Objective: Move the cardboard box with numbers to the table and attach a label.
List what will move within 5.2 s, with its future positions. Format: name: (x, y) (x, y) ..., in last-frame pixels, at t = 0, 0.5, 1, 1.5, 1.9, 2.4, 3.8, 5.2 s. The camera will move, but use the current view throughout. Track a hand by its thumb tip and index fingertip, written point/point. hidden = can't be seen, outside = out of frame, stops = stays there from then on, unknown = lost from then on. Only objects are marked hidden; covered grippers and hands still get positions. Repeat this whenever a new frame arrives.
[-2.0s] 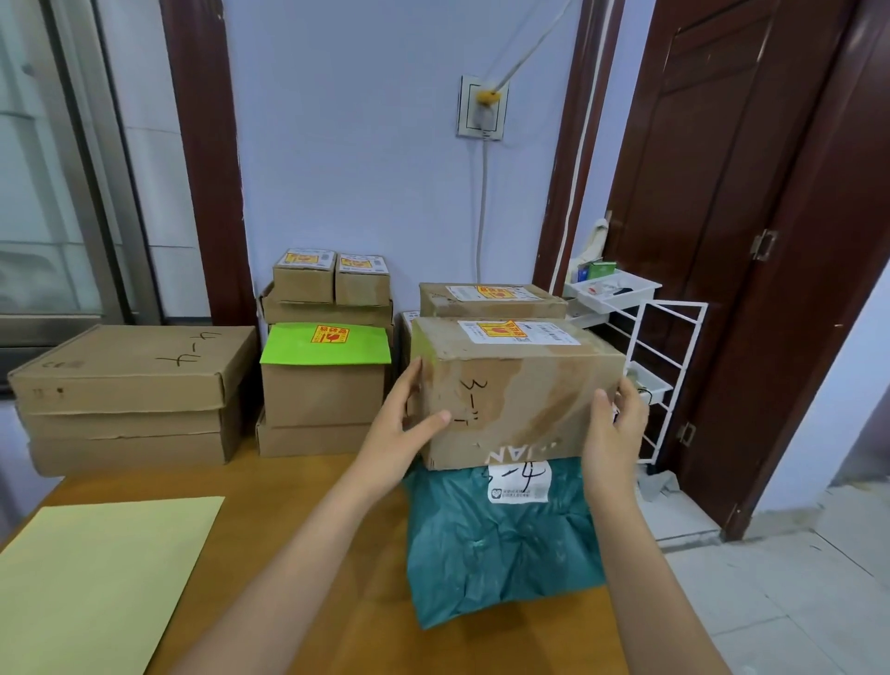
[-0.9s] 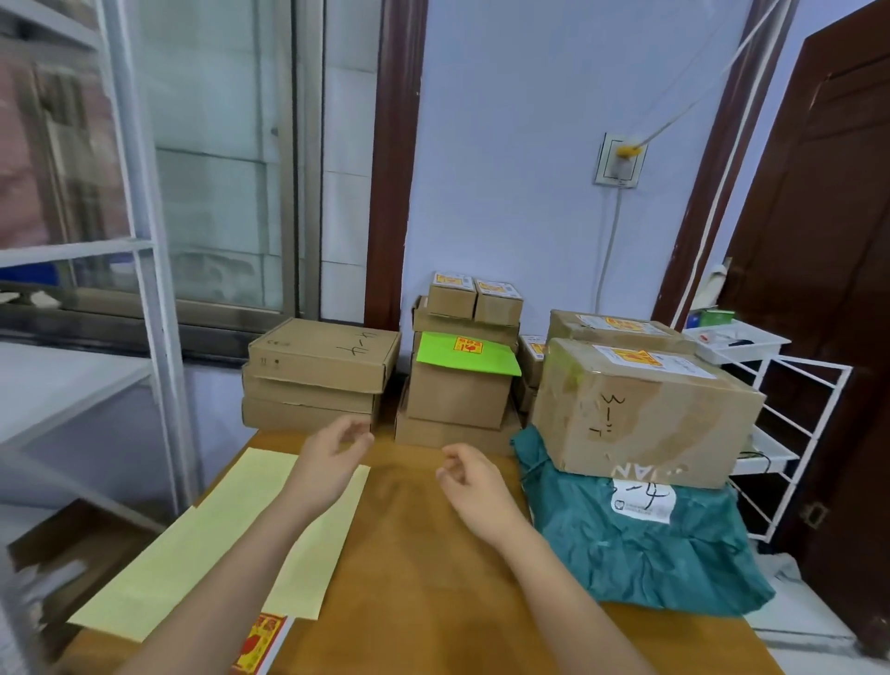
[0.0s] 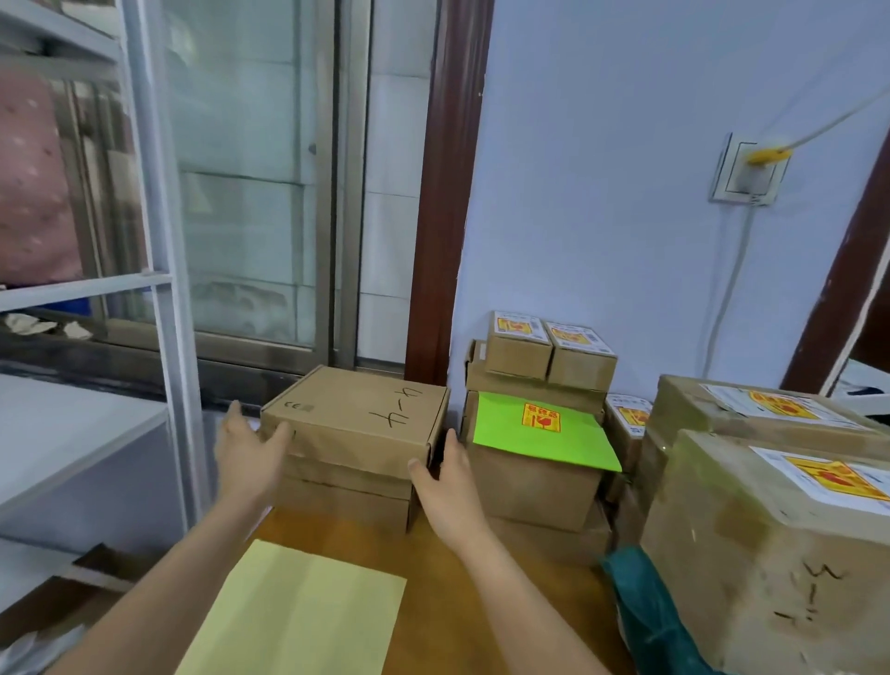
flat cardboard box marked 4-4: (357, 418) (348, 433) (392, 563) (488, 669) outside (512, 674) stops
blank yellow backing sheet: (299, 619) (299, 619) (299, 619) (299, 619) (299, 619) (299, 619) outside outside
left hand: (285, 419)/(236, 396) (263, 414)/(248, 417) (269, 553)/(251, 577) (386, 670)/(374, 664) outside/(387, 662) outside/(290, 671) outside outside
right hand: (411, 453)/(450, 422) (420, 446)/(430, 425) (487, 587)/(502, 565) outside/(633, 662) outside outside outside/(368, 649) (501, 647)/(496, 620)

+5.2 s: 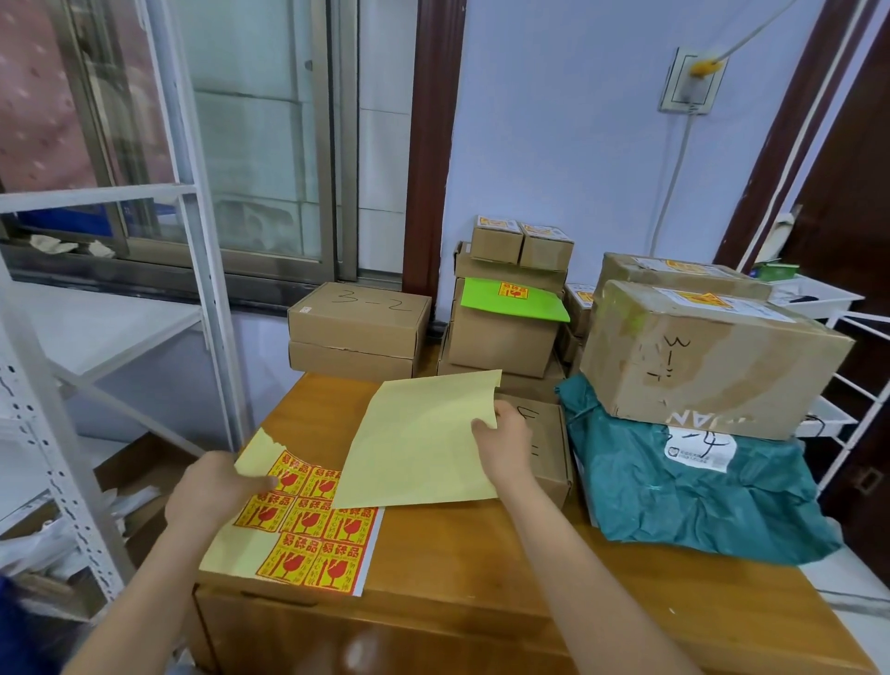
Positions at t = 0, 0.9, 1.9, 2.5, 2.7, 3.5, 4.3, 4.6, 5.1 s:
blank yellow backing sheet: (421, 440) (405, 448) (275, 520) (275, 520) (275, 520) (275, 520) (275, 520) (275, 520) hidden
sheet of red and yellow fragile stickers: (295, 518) (260, 413) (322, 460) (293, 477) (292, 478) (296, 484) (301, 475) stops
red and yellow fragile sticker: hidden hidden (286, 443) (286, 443) (282, 453) (299, 407) (463, 405) (506, 397) (519, 409)
left hand: (277, 482)/(244, 485) (219, 408)/(196, 413) (290, 438)/(267, 437) (265, 456)/(272, 440) (275, 466)/(268, 448) (269, 468)/(263, 446) (430, 403)/(436, 418) (471, 391)/(471, 407) (488, 403)/(491, 420)
right hand: (479, 418)/(477, 408) (463, 421)/(458, 410) (420, 448)/(413, 431) (312, 476)/(313, 453) (312, 461)/(312, 436) (323, 417)/(318, 420) (469, 420)/(470, 416) (505, 445)/(505, 441) (526, 416)/(529, 407)

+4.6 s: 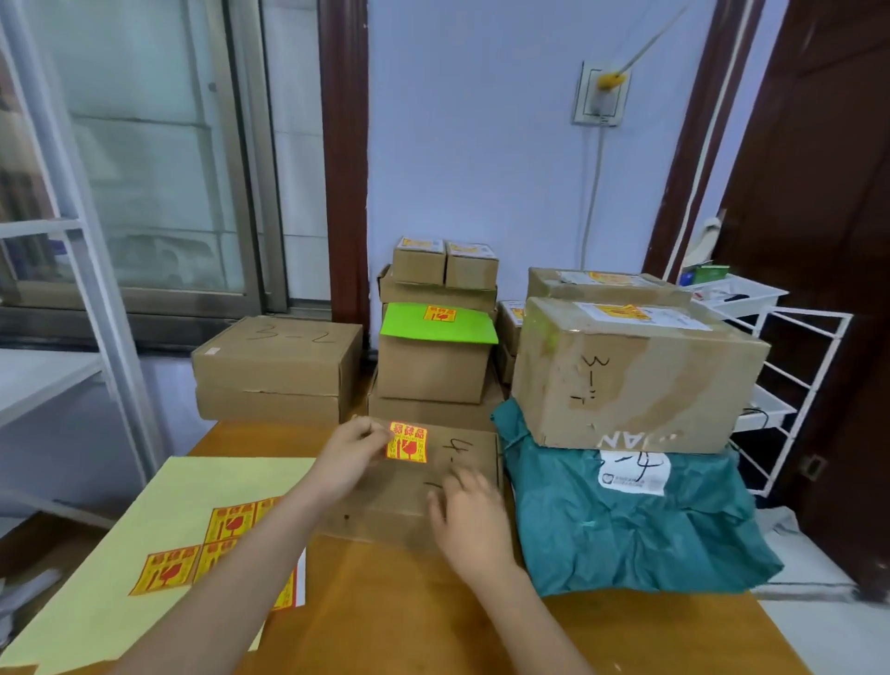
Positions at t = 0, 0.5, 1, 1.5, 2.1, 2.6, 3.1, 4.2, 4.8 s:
red and yellow fragile sticker: (407, 443) (429, 454) (424, 453) (427, 464) (427, 465) (427, 465) (428, 465) (429, 467) (442, 438)
left hand: (390, 431)/(390, 449) (412, 441)/(416, 460) (407, 440)/(415, 453) (417, 457)/(409, 467) (419, 461)/(405, 469) (419, 462)/(405, 472) (419, 465)/(409, 442) (408, 465)/(417, 436) (399, 500)/(368, 457)
right hand: (431, 488)/(435, 482) (453, 452)/(459, 441) (443, 445)/(438, 458) (440, 456)/(442, 468) (438, 462)/(443, 473) (435, 464)/(441, 471) (428, 458)/(452, 434) (450, 465)/(443, 446) (426, 507)/(457, 473)

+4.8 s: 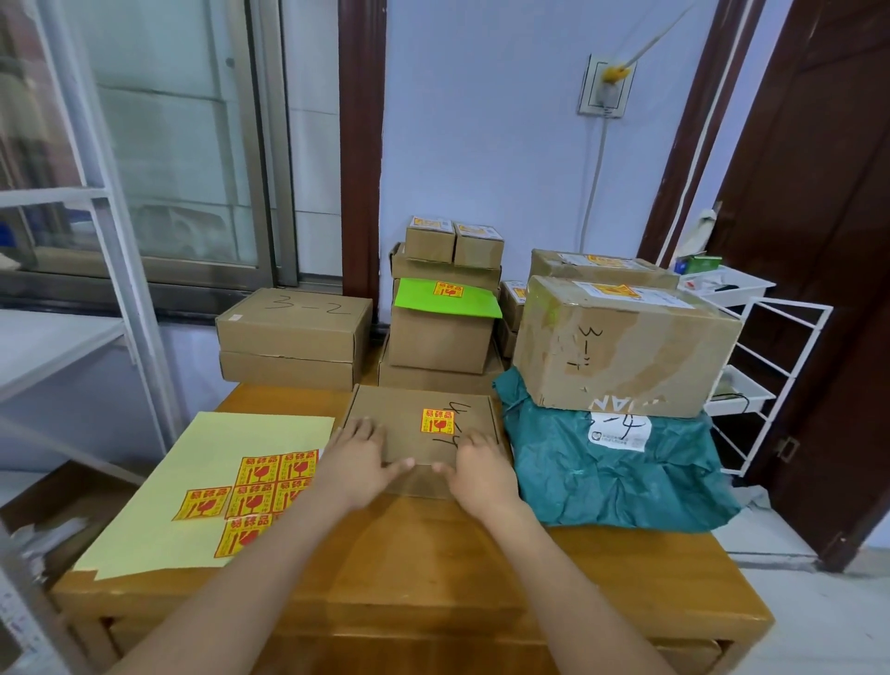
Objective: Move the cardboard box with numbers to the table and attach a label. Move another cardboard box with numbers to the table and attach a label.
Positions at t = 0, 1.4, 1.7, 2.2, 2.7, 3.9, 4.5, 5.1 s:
flat cardboard box marked 4-4: (421, 438) (448, 419) stops
flat cardboard box marked 3-2: (295, 323) (295, 323) (295, 323) (295, 317) (291, 318) (330, 364) (352, 411) (404, 408)
left hand: (412, 451)/(383, 416) (324, 375)/(318, 365) (255, 344)/(245, 341) (229, 322)/(186, 315) (232, 317)/(219, 321) (228, 380)/(238, 377) (269, 393)/(277, 402) (327, 382)/(336, 397)
right hand: (435, 458)/(462, 432) (386, 373)/(393, 357) (368, 357)/(369, 348) (334, 330)/(361, 316) (329, 324)/(348, 318) (415, 368)/(422, 343) (448, 401)/(447, 380) (501, 403)/(501, 399)

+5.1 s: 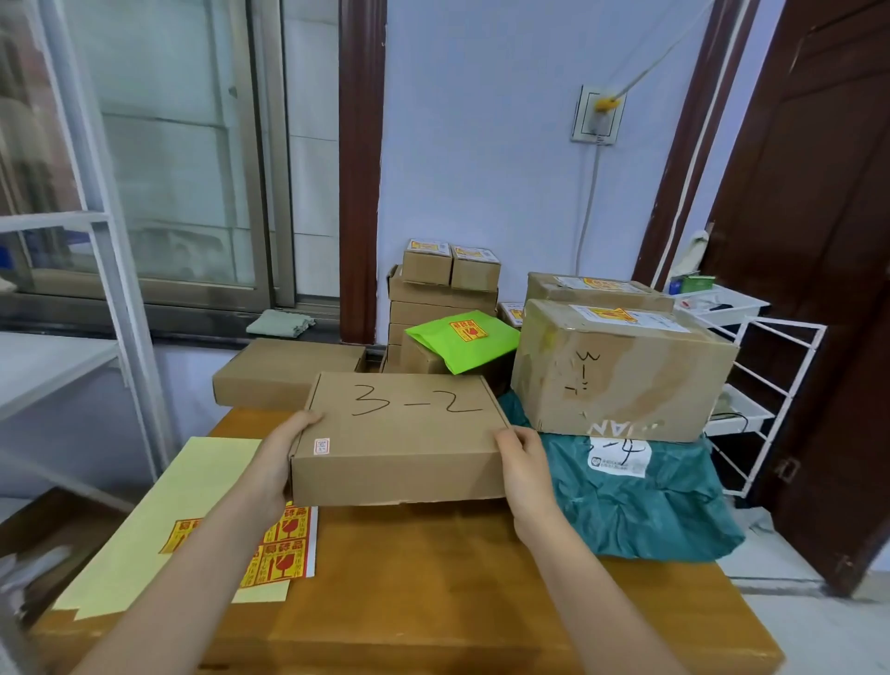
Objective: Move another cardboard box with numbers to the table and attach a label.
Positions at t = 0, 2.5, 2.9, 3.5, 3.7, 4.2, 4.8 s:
flat cardboard box marked 3-2: (400, 434) hidden hidden (409, 533) (409, 532) (420, 529) (420, 529)
sheet of red and yellow fragile stickers: (202, 529) (202, 529) (202, 529) (202, 529) (202, 529) (202, 529) (223, 521)
right hand: (498, 428)/(498, 424) (435, 336)/(432, 349) (427, 369)/(419, 375) (463, 509)/(458, 496) (467, 516)/(462, 486) (397, 504)/(398, 481) (291, 479)/(290, 475)

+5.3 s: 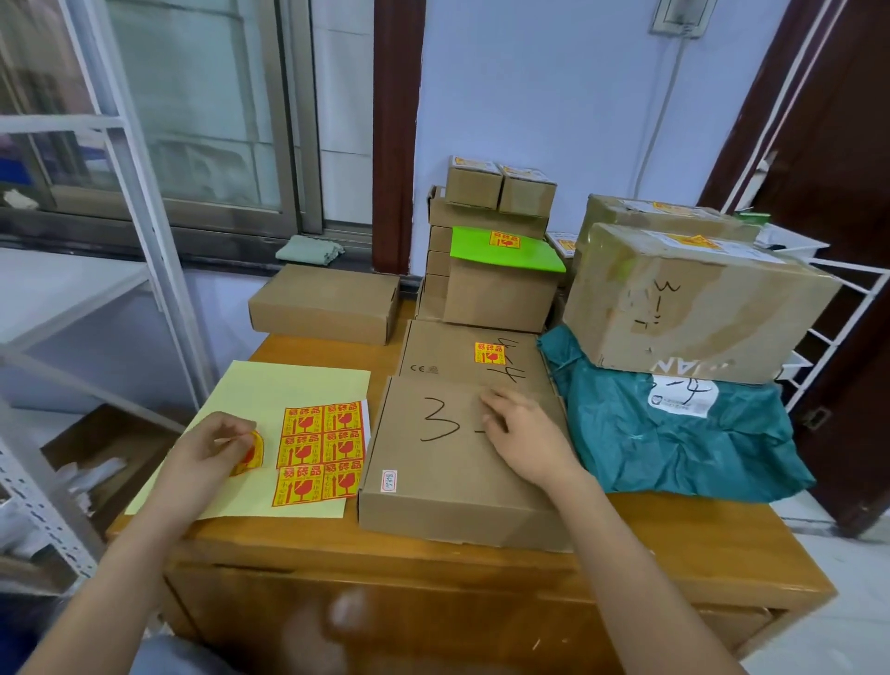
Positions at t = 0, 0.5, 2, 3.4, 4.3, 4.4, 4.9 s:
red and yellow fragile sticker: (248, 451) (339, 398) (493, 418) (484, 424) stops
left hand: (251, 435)/(258, 436) (337, 374)/(350, 372) (485, 402)/(490, 392) (484, 419)/(486, 400) (489, 434)/(482, 390) (486, 435)/(482, 392) (453, 411)/(456, 375)
right hand: (485, 412)/(479, 385) (502, 407)/(485, 389) (500, 407)/(510, 427) (491, 417)/(503, 430) (484, 427)/(494, 391) stops

